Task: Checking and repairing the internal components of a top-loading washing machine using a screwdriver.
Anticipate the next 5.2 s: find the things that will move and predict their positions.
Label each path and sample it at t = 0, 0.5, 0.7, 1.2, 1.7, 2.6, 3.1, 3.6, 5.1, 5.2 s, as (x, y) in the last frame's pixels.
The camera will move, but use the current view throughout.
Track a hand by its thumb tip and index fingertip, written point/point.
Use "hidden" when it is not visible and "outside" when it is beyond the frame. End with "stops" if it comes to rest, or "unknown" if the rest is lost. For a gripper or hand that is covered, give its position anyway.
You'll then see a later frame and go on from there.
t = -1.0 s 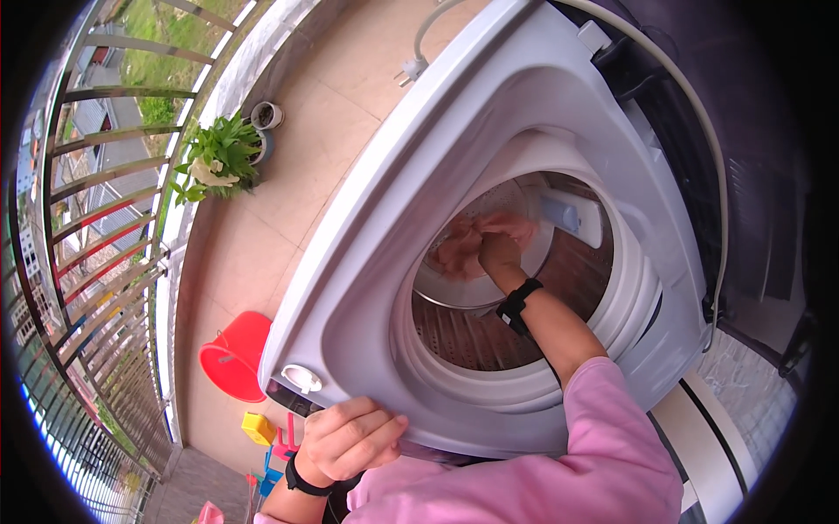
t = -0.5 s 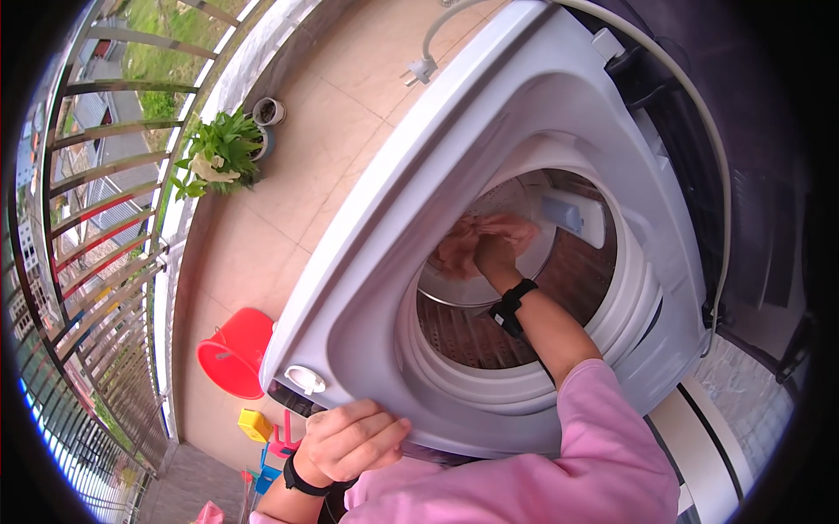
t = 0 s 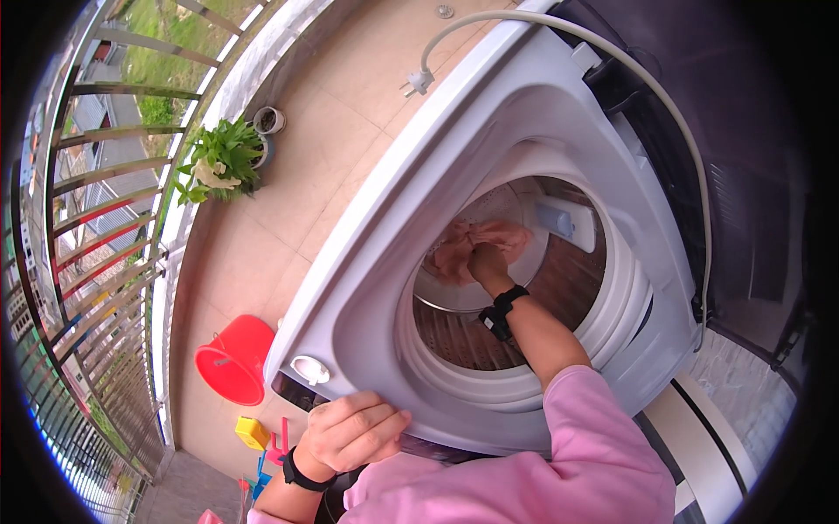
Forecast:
pink cloth: (469, 248) (471, 250) (470, 248) (471, 247) (513, 240) (505, 243) (484, 252) (501, 236) (493, 244) (492, 245)
left hand: (389, 423)/(401, 417) (384, 417)/(399, 413) (387, 415)/(400, 409) (402, 410)/(416, 402) (544, 259)/(544, 223) (527, 211)/(532, 177) (535, 219)/(539, 184) (535, 212)/(535, 174) (528, 178)/(532, 165) (528, 178)/(532, 165)
right hand: (474, 253)/(472, 251) (488, 250)/(486, 244) (483, 252)/(482, 247) (475, 246)/(475, 243) (468, 249)/(469, 246) (468, 251)/(470, 255) (492, 245)/(491, 243) (473, 259)/(474, 255) (480, 258)/(479, 255) (485, 260)/(483, 256)

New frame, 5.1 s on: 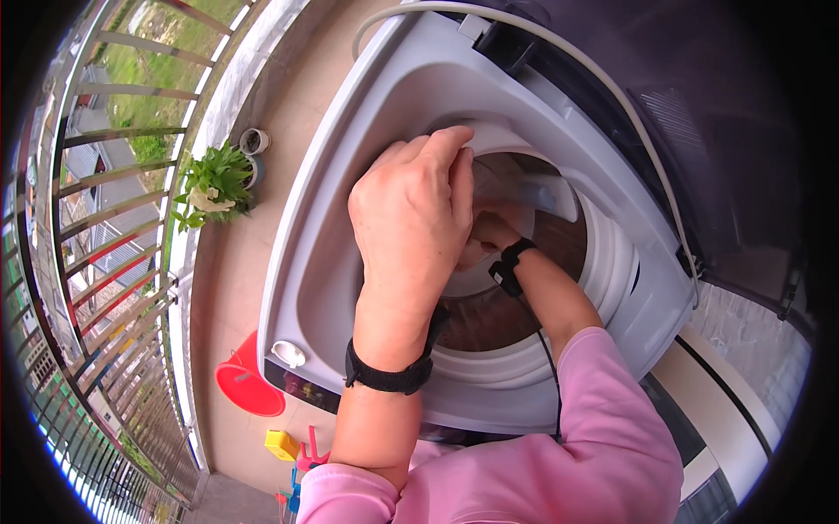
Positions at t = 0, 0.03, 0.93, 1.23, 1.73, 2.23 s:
pink cloth: (482, 228) (481, 228) (494, 215) (500, 215) (497, 216) (494, 211)
right hand: (471, 242)/(470, 239) (476, 244)/(474, 241) (473, 238)/(471, 241) (456, 225)/(458, 224) (463, 239)/(460, 236) (472, 233)/(473, 232)

